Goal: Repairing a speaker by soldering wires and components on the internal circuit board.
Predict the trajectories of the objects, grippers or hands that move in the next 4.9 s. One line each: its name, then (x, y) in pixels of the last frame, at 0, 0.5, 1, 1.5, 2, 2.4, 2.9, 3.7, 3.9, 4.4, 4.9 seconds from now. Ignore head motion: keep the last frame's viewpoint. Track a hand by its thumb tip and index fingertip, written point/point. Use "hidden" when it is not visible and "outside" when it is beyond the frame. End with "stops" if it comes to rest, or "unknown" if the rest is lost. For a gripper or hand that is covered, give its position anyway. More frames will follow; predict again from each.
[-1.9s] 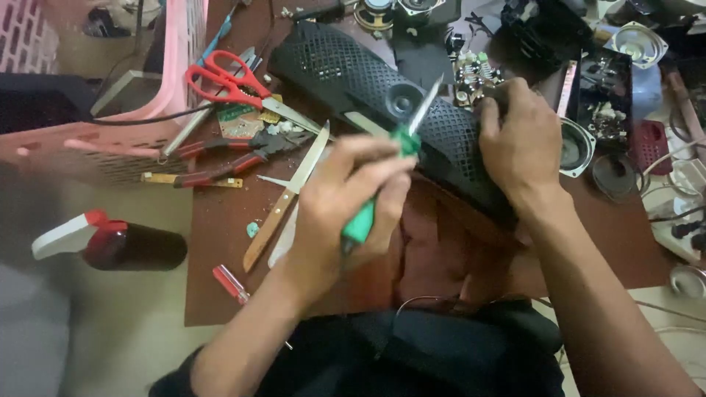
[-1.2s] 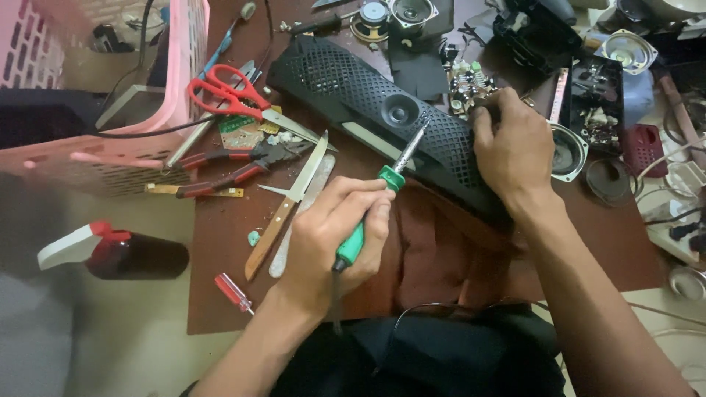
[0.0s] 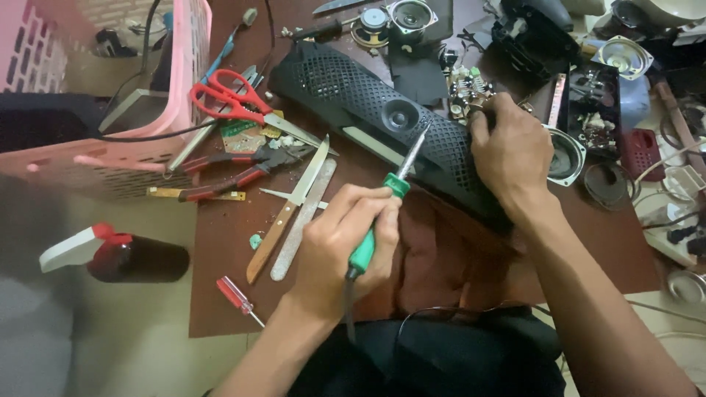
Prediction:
green-handled soldering iron: (389, 195) (379, 209) (382, 201) (383, 199) (386, 200) (383, 205) (387, 203) (386, 201) (386, 200) (380, 204) (377, 206)
left hand: (387, 208)/(398, 206) (380, 232)/(389, 219) (381, 214)/(391, 212) (380, 211)/(390, 209) (383, 212)/(393, 212) (380, 217)/(391, 215) (386, 214)/(393, 213) (383, 209)/(394, 211) (385, 209)/(394, 213) (377, 214)/(387, 213) (373, 218)/(383, 216)

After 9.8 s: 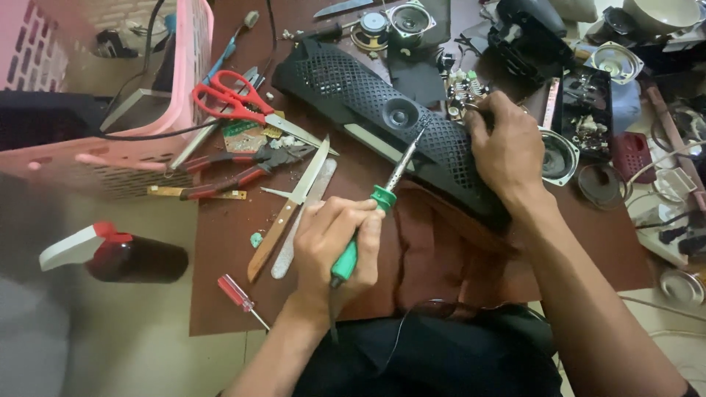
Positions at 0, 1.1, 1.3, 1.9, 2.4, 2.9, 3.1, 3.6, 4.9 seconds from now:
green-handled soldering iron: (376, 207) (374, 211) (372, 210) (370, 215) (370, 212) (368, 216) (368, 217) (369, 213) (362, 219)
left hand: (374, 213)/(380, 225) (370, 222)/(378, 227) (370, 221)/(377, 227) (364, 227)/(374, 228) (363, 225)/(374, 227) (361, 229)/(370, 230) (360, 232)/(371, 231) (360, 226)/(372, 228) (356, 233)/(364, 233)

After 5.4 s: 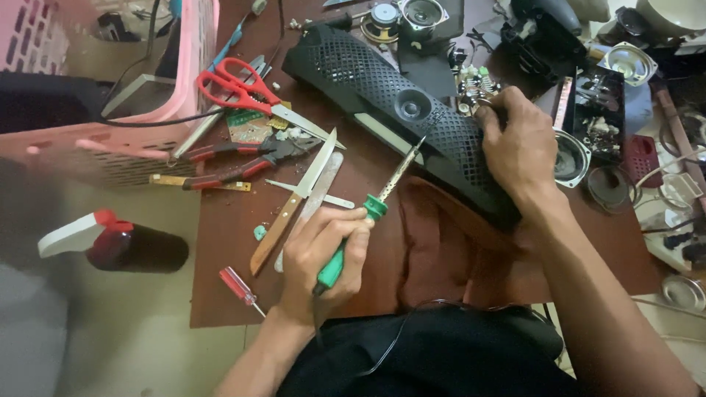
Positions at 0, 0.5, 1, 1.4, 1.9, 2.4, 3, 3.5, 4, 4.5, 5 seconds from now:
green-handled soldering iron: (370, 215) (377, 205) (380, 187) (397, 159) (411, 156) (391, 180) (368, 210) (405, 50) (398, 55) stops
left hand: (364, 227)/(374, 228) (386, 231)/(383, 216) (383, 202)/(386, 198) (403, 164)/(407, 164) (419, 164)/(420, 163) (395, 191)/(399, 185) (370, 227)/(375, 220) (437, 75)/(430, 74) (420, 63)/(419, 70) stops
right hand: (483, 111)/(490, 106) (486, 110)/(492, 106) (485, 109)/(491, 106) (484, 110)/(490, 105) (486, 107)/(493, 112) (485, 107)/(491, 113) (484, 105)/(491, 111) (467, 109)/(468, 104) (444, 113)/(449, 120) (451, 107)/(457, 117) (443, 110)/(444, 112)

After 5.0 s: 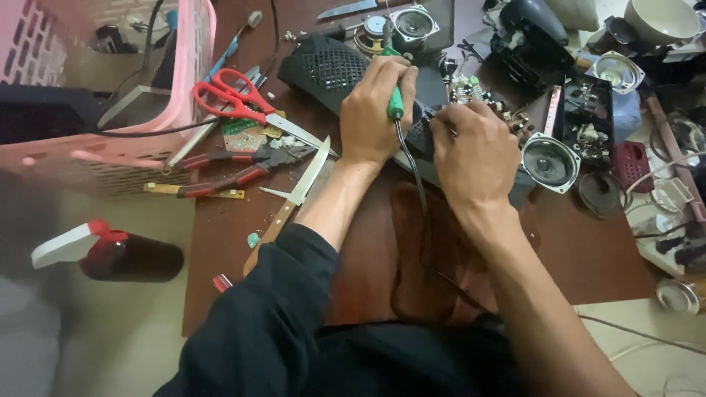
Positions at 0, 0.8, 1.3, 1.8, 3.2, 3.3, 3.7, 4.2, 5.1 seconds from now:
green-handled soldering iron: (392, 64) (391, 65) (389, 65) (389, 66) (389, 65) (389, 64) (388, 65) (384, 60) (395, 168)
left hand: (413, 72)/(411, 79) (413, 72)/(412, 77) (411, 73)/(410, 78) (412, 72)/(411, 78) (411, 73)/(410, 76) (411, 72)/(410, 75) (409, 72)/(410, 75) (403, 68)/(404, 61) (415, 180)/(414, 164)
right hand: (436, 119)/(437, 121) (429, 134)/(432, 148) (422, 165)/(423, 176) (448, 132)/(446, 130) (421, 135)/(437, 142) (418, 137)/(434, 143) (418, 139)/(433, 145) (481, 99)/(476, 106) (486, 125)/(482, 118)

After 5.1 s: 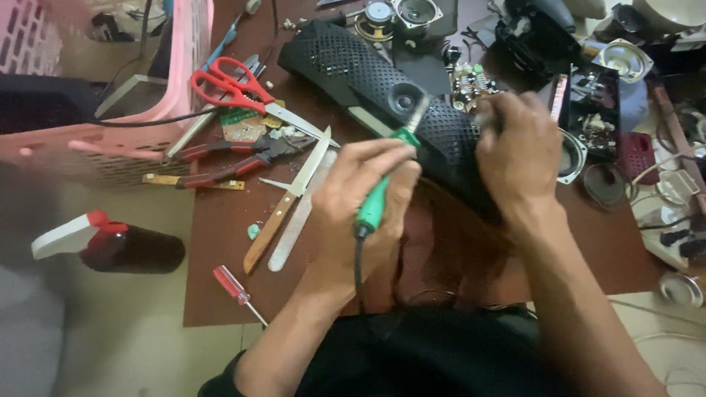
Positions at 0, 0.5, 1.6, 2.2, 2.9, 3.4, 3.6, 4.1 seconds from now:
green-handled soldering iron: (395, 156) (411, 167) (400, 163) (406, 165) (413, 153) (399, 170) stops
left hand: (415, 168)/(414, 151) (423, 176)/(425, 173) (405, 173)/(406, 167) (411, 168)/(415, 167) (422, 154)/(419, 159) (402, 172)/(404, 175) stops
right hand: (489, 113)/(485, 106) (489, 120)/(476, 123) (488, 114)/(478, 127) (490, 116)/(476, 126) (490, 118)/(480, 127) stops

